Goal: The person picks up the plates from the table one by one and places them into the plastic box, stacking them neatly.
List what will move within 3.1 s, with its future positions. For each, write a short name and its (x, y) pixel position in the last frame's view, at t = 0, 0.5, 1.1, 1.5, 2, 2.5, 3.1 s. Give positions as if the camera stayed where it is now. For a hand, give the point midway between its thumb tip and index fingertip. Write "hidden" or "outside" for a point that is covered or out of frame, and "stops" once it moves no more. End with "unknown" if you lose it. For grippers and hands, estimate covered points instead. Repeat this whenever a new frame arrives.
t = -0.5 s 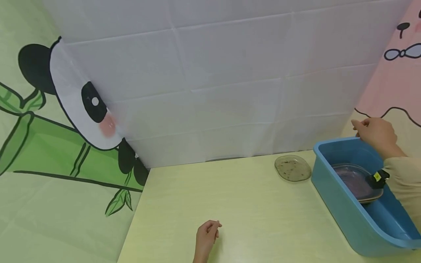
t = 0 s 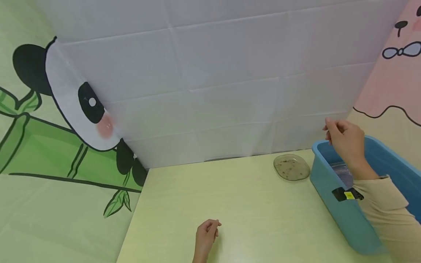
clear glass plate: (291, 167) (291, 167) (291, 167) (291, 167) (291, 167) (291, 169) (273, 163)
left hand: (214, 221) (221, 217) (253, 188) (268, 179) (277, 179) (275, 178) (256, 175)
right hand: (318, 127) (301, 192) (307, 220) (312, 224) (316, 226) (316, 227) (300, 221)

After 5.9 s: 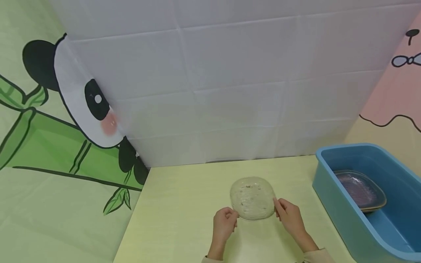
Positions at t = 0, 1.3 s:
clear glass plate: (253, 198) (290, 140)
right hand: (268, 204) (310, 152)

